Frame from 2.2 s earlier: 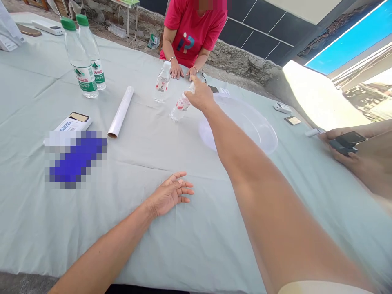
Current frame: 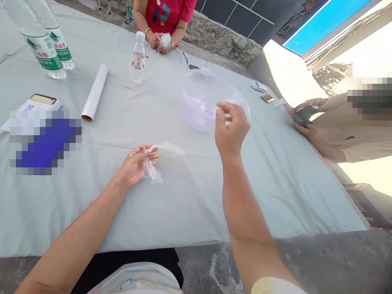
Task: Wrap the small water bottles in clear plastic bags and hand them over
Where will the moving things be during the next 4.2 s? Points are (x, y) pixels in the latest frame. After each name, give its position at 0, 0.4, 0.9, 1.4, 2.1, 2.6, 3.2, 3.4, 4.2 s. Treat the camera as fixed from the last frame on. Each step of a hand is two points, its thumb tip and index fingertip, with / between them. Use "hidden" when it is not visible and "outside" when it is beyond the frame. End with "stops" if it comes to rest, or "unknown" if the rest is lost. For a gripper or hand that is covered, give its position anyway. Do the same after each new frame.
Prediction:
crumpled clear plastic bag: (156, 160) (165, 159) (172, 180) (183, 189) (166, 166) (168, 169) (163, 164) (159, 166) (152, 173)
left hand: (152, 150)/(151, 147) (158, 160)/(155, 161) (175, 176)/(169, 180) (185, 181)/(180, 184) (167, 164)/(161, 165) (155, 160)/(152, 159) (142, 158)/(141, 157) (143, 159)/(143, 159) (150, 154)/(138, 152)
right hand: (213, 113)/(211, 108) (191, 148)/(193, 150) (190, 151)/(188, 148) (182, 152)/(181, 156) (177, 156)/(175, 163) (187, 152)/(186, 158) (192, 155)/(192, 157) (257, 158)/(246, 159) (145, 177)/(148, 147)

